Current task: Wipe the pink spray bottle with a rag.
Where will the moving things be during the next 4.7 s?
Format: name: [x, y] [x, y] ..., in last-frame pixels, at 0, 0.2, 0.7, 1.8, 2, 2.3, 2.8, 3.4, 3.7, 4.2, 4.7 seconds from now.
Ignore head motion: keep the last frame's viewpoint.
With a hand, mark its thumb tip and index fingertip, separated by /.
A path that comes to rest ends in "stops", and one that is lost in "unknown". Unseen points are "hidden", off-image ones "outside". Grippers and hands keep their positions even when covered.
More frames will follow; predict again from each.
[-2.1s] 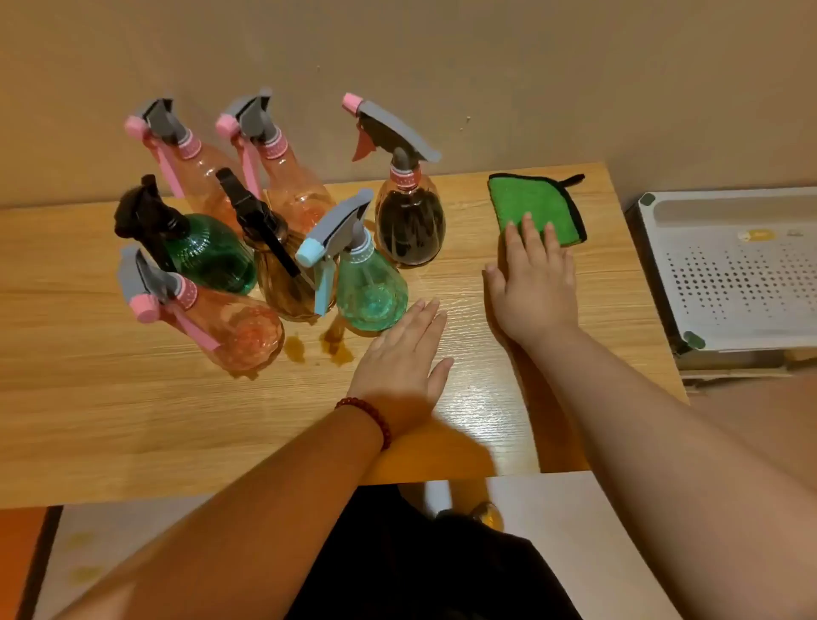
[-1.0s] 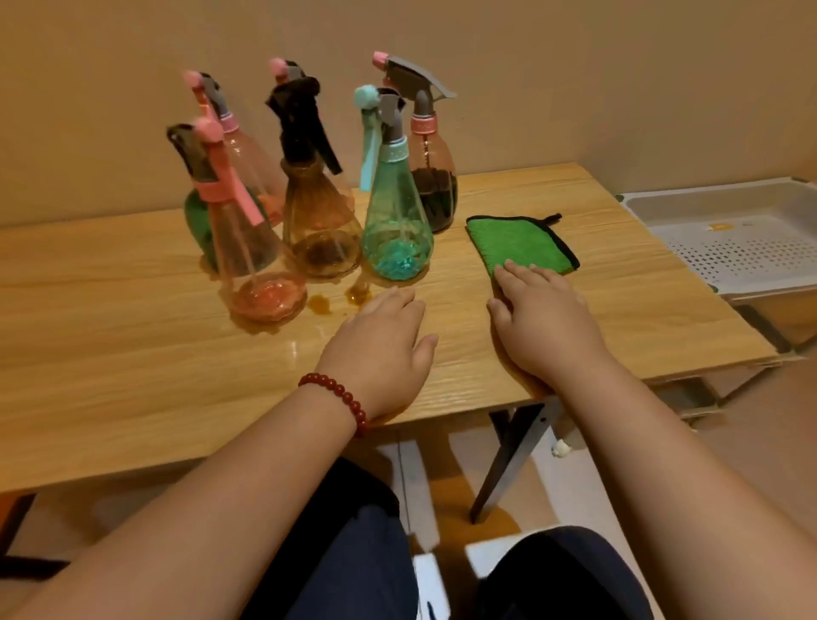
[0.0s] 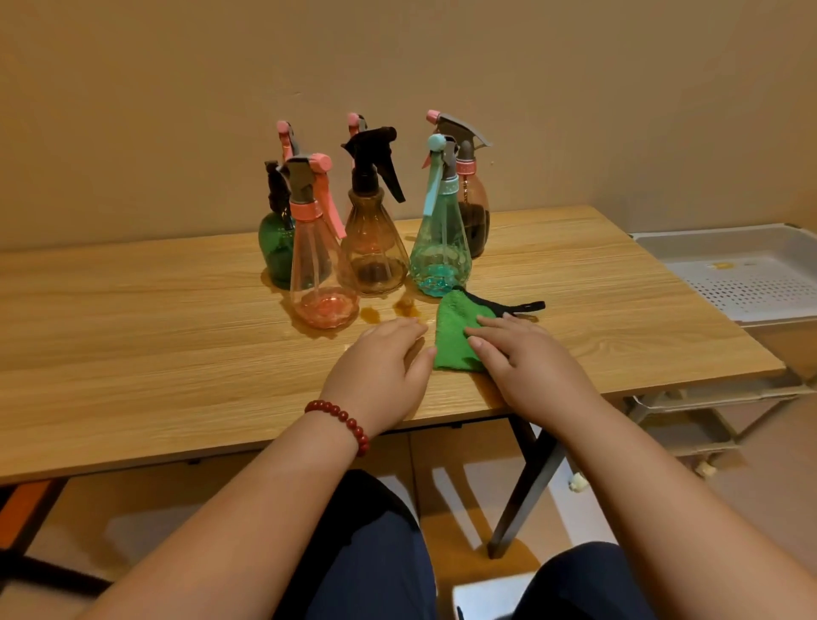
green rag with black trim: [465, 330] [476, 332] [473, 317] [408, 330] [392, 325] [381, 321] [398, 322] [391, 308] [392, 289] [348, 267] [347, 251]
left hand: [432, 344]/[428, 315] [451, 333]/[439, 308] [446, 301]/[441, 298] [391, 314]/[386, 300] [373, 308]/[376, 298] [338, 297]/[360, 290] [310, 277]/[261, 232] [342, 277]/[296, 230] [318, 270]/[295, 240] [306, 266]/[295, 229] [314, 270]/[299, 221]
right hand: [470, 336]/[463, 319] [485, 315]/[505, 281] [483, 288]/[492, 301] [425, 292]/[427, 285] [373, 358]/[376, 279] [391, 342]/[376, 279] [396, 306]/[393, 286] [392, 291]/[386, 283] [396, 268]/[384, 263] [348, 288]/[344, 247] [351, 277]/[349, 227]

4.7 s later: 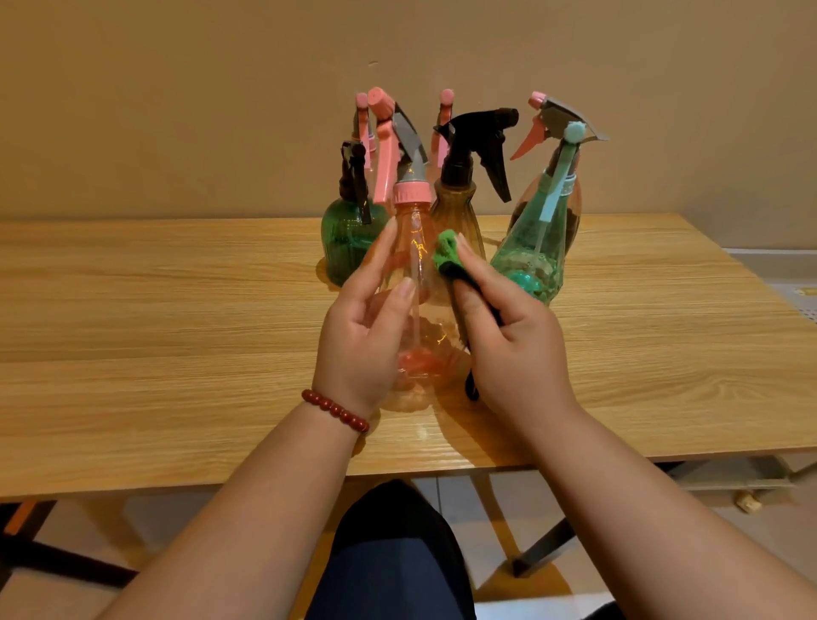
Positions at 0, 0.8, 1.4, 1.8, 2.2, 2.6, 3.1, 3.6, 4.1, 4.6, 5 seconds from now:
green rag with black trim: [449, 258] [423, 243] [439, 272] [421, 259] [425, 271] [432, 275] [440, 289] [438, 287] [465, 273] [428, 285] [451, 295]
pink conical spray bottle: [412, 260] [409, 262] [414, 266] [402, 258] [393, 257] [386, 246] [383, 243] [390, 246] [414, 249] [409, 245] [424, 249]
left hand: [412, 279]/[399, 219] [405, 282]/[391, 223] [403, 281]/[393, 224] [387, 276]/[378, 221] [384, 270]/[372, 219] [398, 271]/[358, 212] [392, 271]/[359, 211] [399, 271]/[370, 211] [420, 278]/[394, 215] [407, 277]/[392, 213] [414, 287]/[402, 222]
right hand: [455, 291]/[462, 232] [434, 270]/[419, 214] [456, 291]/[429, 243] [432, 276]/[411, 222] [426, 296]/[419, 236] [433, 306]/[435, 240] [453, 299]/[448, 249] [444, 296]/[441, 240] [476, 271]/[464, 224] [434, 292]/[431, 229] [454, 309]/[458, 243]

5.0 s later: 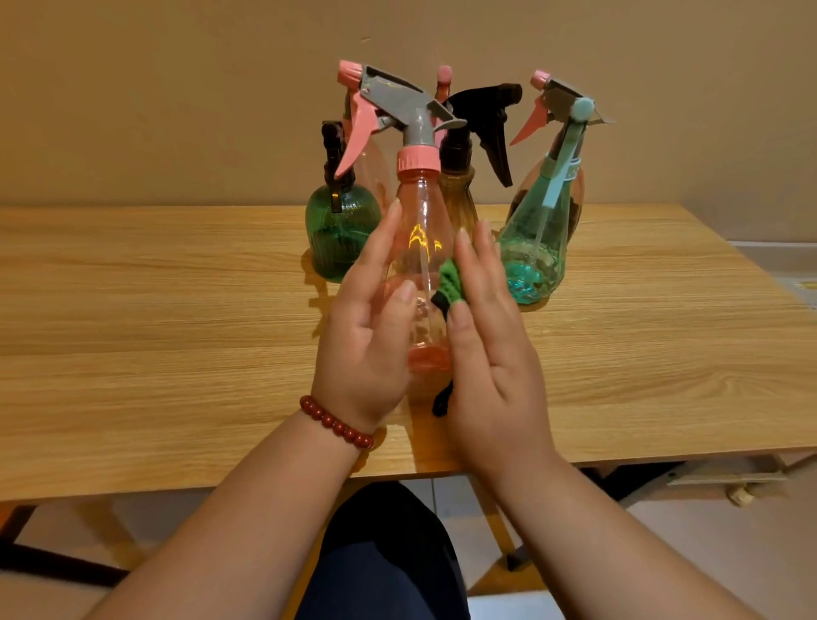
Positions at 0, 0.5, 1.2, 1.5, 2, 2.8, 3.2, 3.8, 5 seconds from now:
green rag with black trim: [448, 286] [450, 244] [429, 238] [458, 252] [449, 285] [434, 262] [436, 270] [427, 279] [449, 238]
pink conical spray bottle: [419, 236] [421, 236] [412, 238] [431, 243] [410, 234] [399, 228] [399, 227] [410, 249] [418, 279]
left hand: [408, 277]/[396, 207] [409, 279]/[398, 207] [403, 276]/[395, 212] [421, 285]/[413, 214] [401, 272]/[390, 204] [398, 268]/[376, 198] [398, 270]/[381, 202] [408, 279]/[396, 209] [396, 308]/[408, 239]
right hand: [451, 301]/[456, 230] [456, 252]/[462, 186] [435, 245]/[431, 172] [461, 255]/[463, 184] [450, 293]/[459, 221] [437, 270]/[438, 201] [442, 280]/[448, 210] [429, 292]/[435, 221] [444, 249]/[450, 186]

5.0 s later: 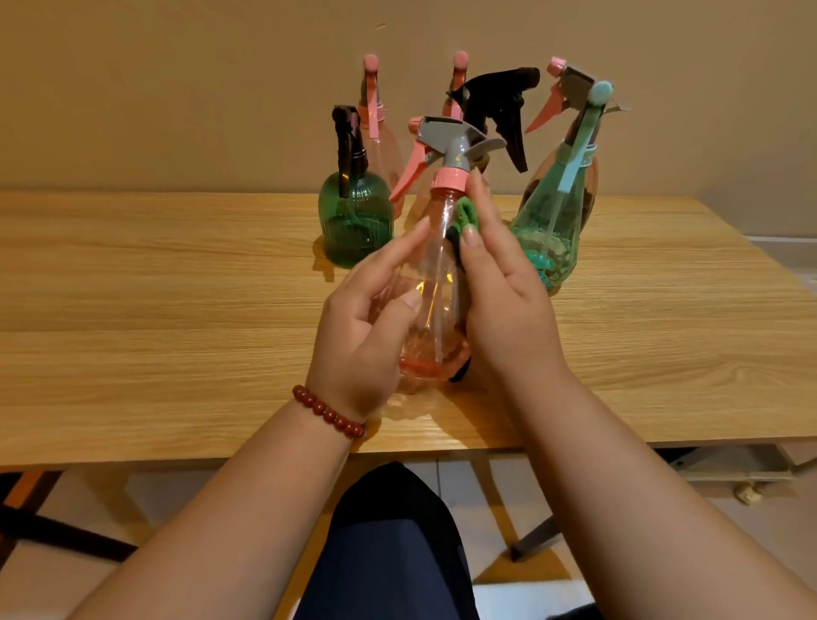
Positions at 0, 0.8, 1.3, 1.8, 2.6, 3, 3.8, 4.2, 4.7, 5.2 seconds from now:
green rag with black trim: [465, 220] [468, 229] [511, 228] [462, 239] [451, 256] [457, 236] [456, 236] [453, 271] [496, 246] [500, 263]
pink conical spray bottle: [434, 260] [433, 245] [442, 250] [439, 251] [421, 246] [433, 237] [431, 236] [419, 229] [437, 214] [425, 231]
left hand: [412, 287]/[425, 220] [412, 265]/[412, 205] [419, 282]/[415, 217] [416, 281]/[410, 213] [403, 270]/[403, 211] [406, 261]/[408, 198] [413, 267]/[407, 206] [414, 264]/[395, 203] [448, 249]/[444, 190] [449, 258]/[428, 190]
right hand: [460, 231]/[467, 169] [464, 238]/[478, 181] [504, 218]/[509, 190] [449, 251]/[459, 207] [441, 282]/[452, 227] [468, 260]/[474, 199] [471, 252]/[464, 192] [443, 306]/[476, 231] [491, 274]/[510, 206] [512, 256]/[499, 199]

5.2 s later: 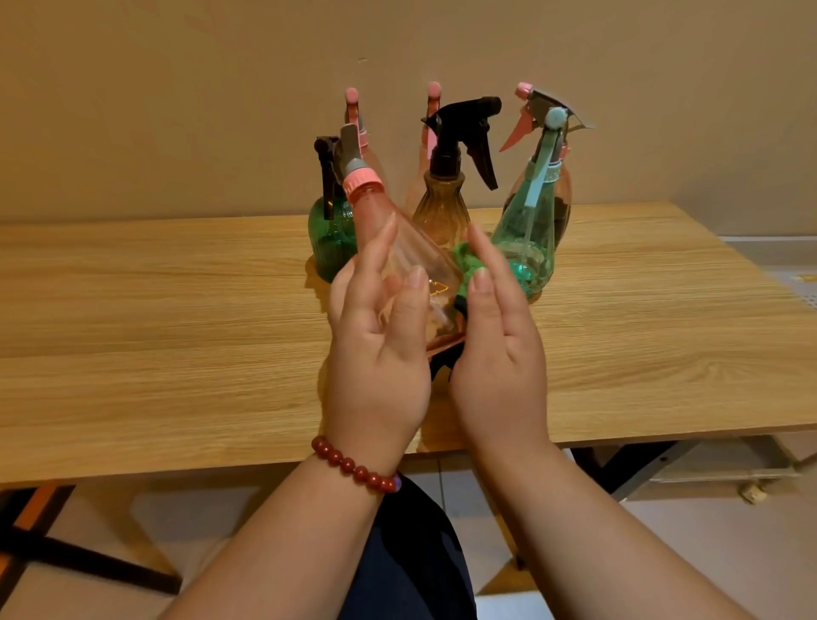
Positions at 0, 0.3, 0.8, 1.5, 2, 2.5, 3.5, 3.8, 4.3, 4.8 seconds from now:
green rag with black trim: [466, 275] [479, 282] [472, 323] [479, 308] [471, 282] [494, 286] [479, 309] [476, 327] [480, 326] [457, 372]
pink conical spray bottle: [396, 249] [416, 262] [424, 259] [419, 249] [414, 245] [438, 262] [425, 269] [421, 278] [419, 295] [408, 332]
amber spray bottle with black trigger: [443, 199] [443, 199] [443, 199] [443, 199] [443, 199] [443, 199] [444, 205] [431, 209] [415, 210] [407, 229]
left hand: [417, 272]/[398, 212] [445, 294]/[422, 229] [426, 284]/[416, 230] [440, 263]/[415, 207] [437, 262]/[412, 205] [447, 258]/[434, 206] [430, 283]/[419, 234] [423, 299]/[413, 247] [414, 324]/[391, 255] [447, 346]/[412, 284]
right hand: [475, 268]/[462, 217] [489, 263]/[463, 238] [486, 284]/[467, 247] [489, 294]/[489, 239] [476, 290]/[472, 231] [509, 287]/[500, 227] [492, 306]/[488, 244] [491, 307]/[478, 249] [494, 307]/[483, 253] [466, 356]/[454, 295]

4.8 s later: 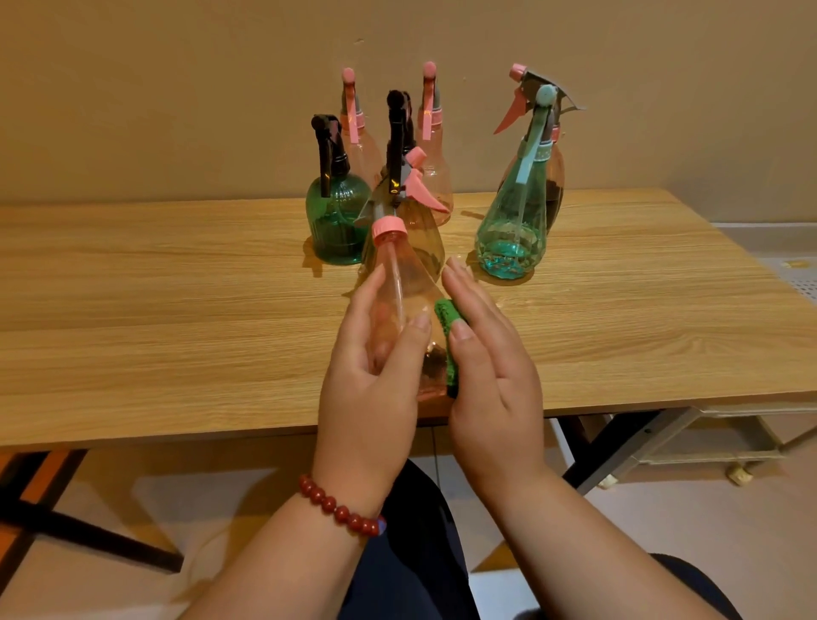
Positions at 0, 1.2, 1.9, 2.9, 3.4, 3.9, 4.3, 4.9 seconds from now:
green rag with black trim: [448, 335] [440, 373] [494, 343] [504, 347] [452, 316] [441, 330] [450, 316] [454, 330]
pink conical spray bottle: [402, 297] [350, 338] [395, 298] [366, 337] [350, 332] [350, 335] [351, 326] [356, 331]
left hand: [438, 309]/[406, 252] [366, 341]/[321, 269] [401, 321]/[339, 239] [387, 280]/[397, 286] [384, 261]/[379, 329] [368, 260]/[371, 319] [385, 247]/[376, 317] [359, 255]/[366, 308]
right hand: [457, 320]/[446, 263] [455, 350]/[420, 297] [493, 332]/[489, 249] [575, 279]/[509, 256] [469, 287]/[441, 225] [455, 312]/[448, 239] [457, 303]/[448, 225] [466, 297]/[442, 239]

